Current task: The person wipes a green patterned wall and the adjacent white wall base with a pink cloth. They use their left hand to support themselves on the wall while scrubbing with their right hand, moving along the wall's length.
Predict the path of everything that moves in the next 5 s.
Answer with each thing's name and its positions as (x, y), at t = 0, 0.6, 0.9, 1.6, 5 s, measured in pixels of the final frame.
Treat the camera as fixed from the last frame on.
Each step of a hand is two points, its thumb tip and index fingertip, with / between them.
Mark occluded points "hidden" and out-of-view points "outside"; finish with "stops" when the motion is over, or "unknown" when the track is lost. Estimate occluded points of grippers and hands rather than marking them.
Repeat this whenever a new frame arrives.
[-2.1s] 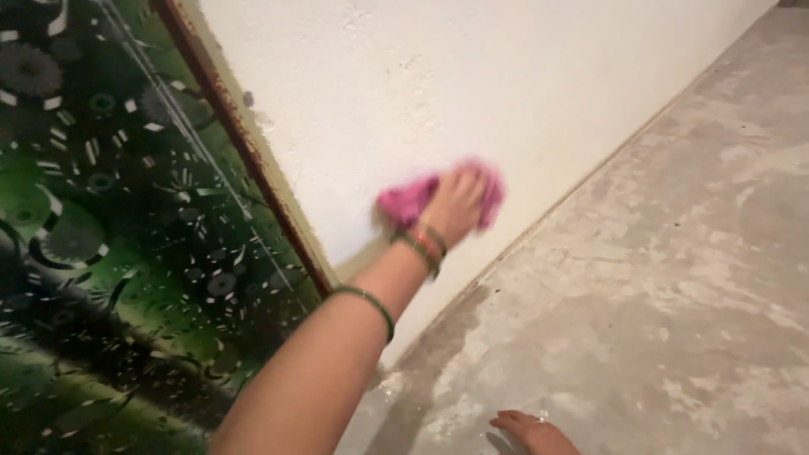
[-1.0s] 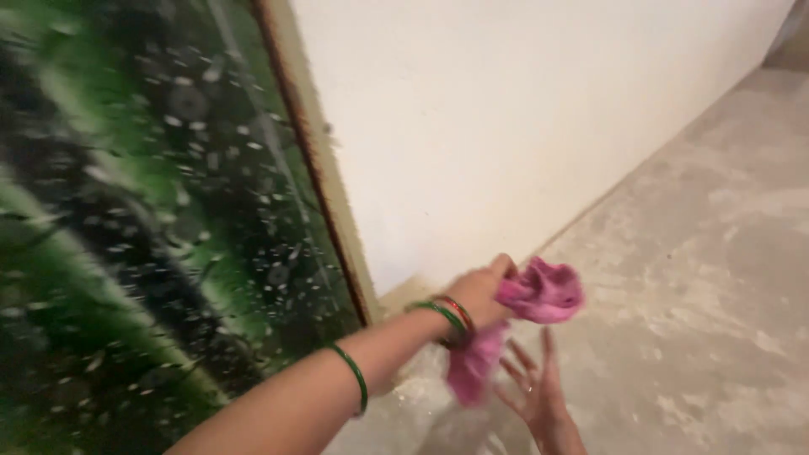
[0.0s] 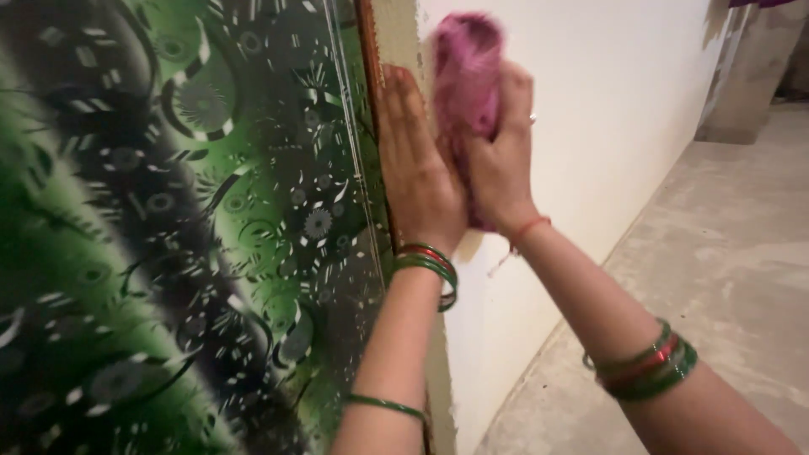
pink cloth: (465, 101) (514, 238) (534, 209) (468, 98) (492, 338)
left hand: (446, 127)/(401, 71) (444, 116)/(403, 70) (447, 117)/(407, 72) (453, 125)/(419, 79) unknown
right hand: (472, 122)/(498, 69) (500, 211)/(537, 188) (529, 189)/(540, 172) (479, 122)/(500, 53) (523, 310)/(509, 297)

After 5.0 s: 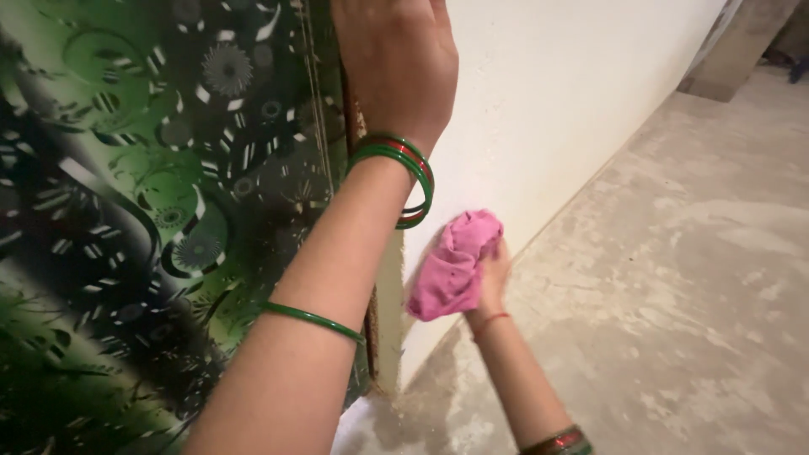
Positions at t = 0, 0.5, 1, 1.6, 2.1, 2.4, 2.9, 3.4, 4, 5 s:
pink cloth: (455, 263) (464, 260) (463, 263) (450, 246) (459, 183) (466, 228) (476, 120) (473, 118) (458, 258) hidden
right hand: (492, 237)/(478, 222) (485, 219)/(496, 206) (471, 245)/(535, 217) (449, 224)/(503, 195) (440, 189)/(492, 143) (484, 191)/(514, 181) (464, 122)/(525, 81) (448, 149)/(508, 106) (483, 228)/(499, 207) (532, 435)/(534, 380)

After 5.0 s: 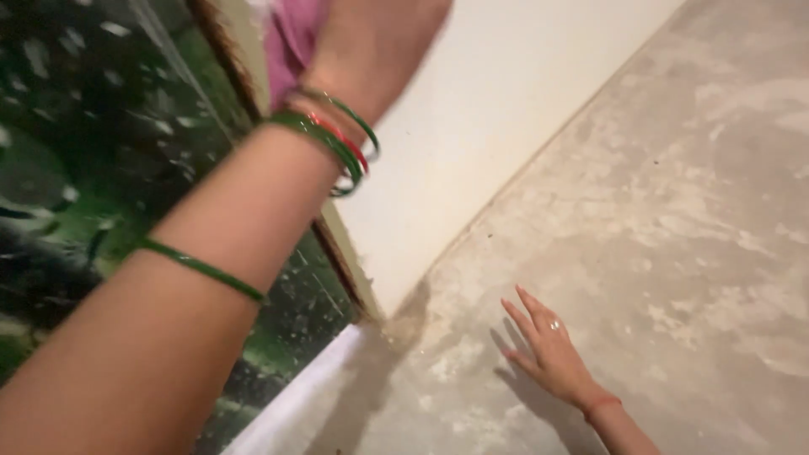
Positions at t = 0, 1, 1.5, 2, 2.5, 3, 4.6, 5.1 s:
pink cloth: hidden (365, 240) (370, 299) (394, 207) (406, 188) (344, 339) outside (367, 195)
right hand: (507, 349)/(509, 298) (511, 353)/(501, 319) (513, 356)/(504, 323) (511, 358)/(498, 323) (512, 363)/(501, 331) (515, 361)/(508, 329) (513, 358)/(503, 318) (513, 359)/(502, 320)

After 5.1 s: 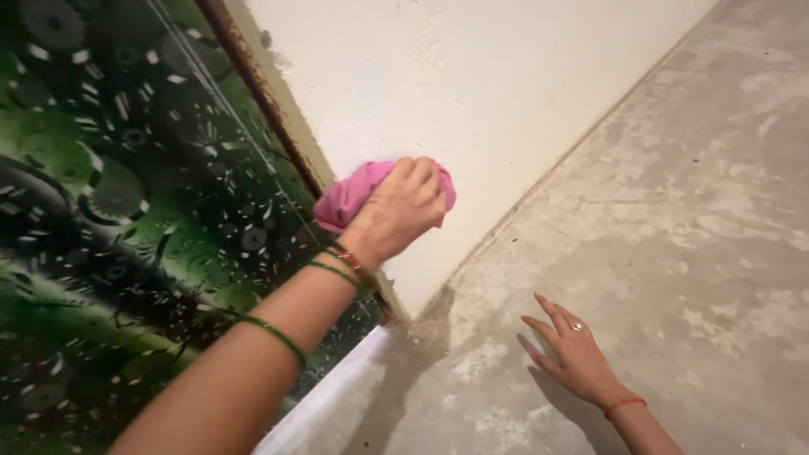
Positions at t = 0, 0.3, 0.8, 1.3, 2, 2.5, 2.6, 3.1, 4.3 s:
pink cloth: (379, 192) (402, 193) (434, 195) (467, 150) (378, 189) (381, 128) (384, 209) (401, 68) (411, 86)

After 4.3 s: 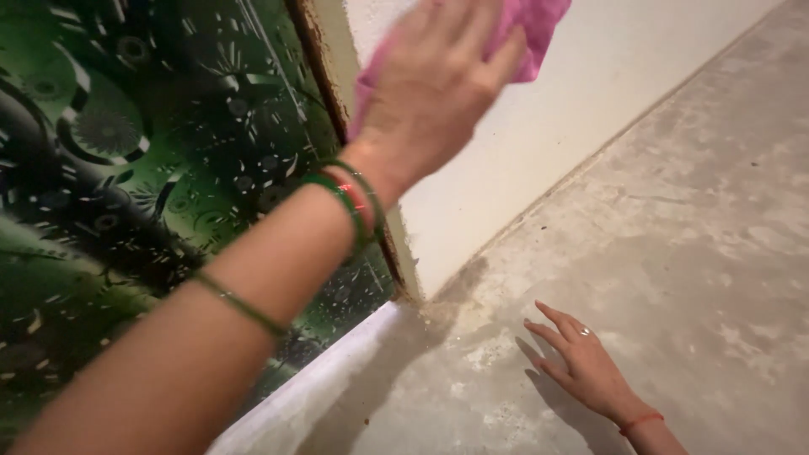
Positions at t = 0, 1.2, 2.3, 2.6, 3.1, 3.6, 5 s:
pink cloth: (468, 44) (417, 147) (388, 217) (345, 20) (362, 132) (410, 272) (400, 301)
left hand: (473, 90)/(497, 51) (452, 177)/(457, 160) (366, 219)/(383, 197) (334, 74)/(308, 7) (371, 140)/(315, 71) (423, 251)/(377, 209) (395, 271)/(362, 236)

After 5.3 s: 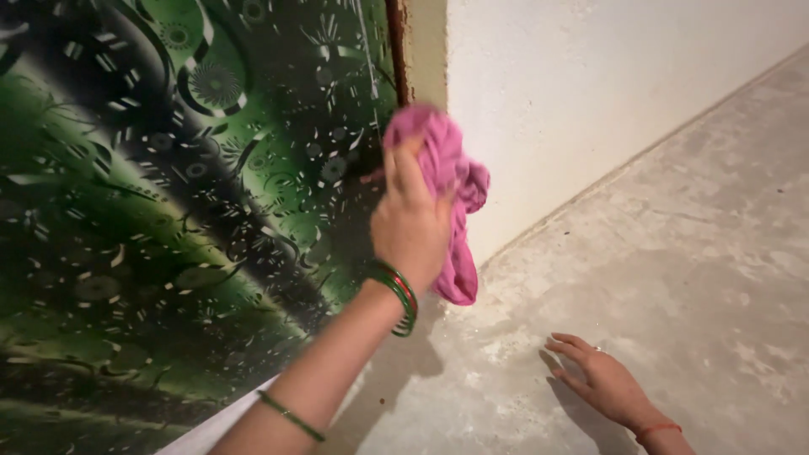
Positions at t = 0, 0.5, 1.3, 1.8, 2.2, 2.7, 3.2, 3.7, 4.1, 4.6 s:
pink cloth: (442, 190) (451, 94) (432, 97) (419, 213) (452, 96) (406, 46) (443, 145) outside (433, 115) (446, 164)
left hand: (456, 188)/(415, 150) (469, 130)/(421, 66) (460, 141)/(418, 44) (441, 181)/(420, 146) (458, 82)/(458, 27) (451, 64)/outside (444, 196)/(436, 95) (484, 11)/outside (433, 145)/(400, 64) (469, 161)/(416, 101)

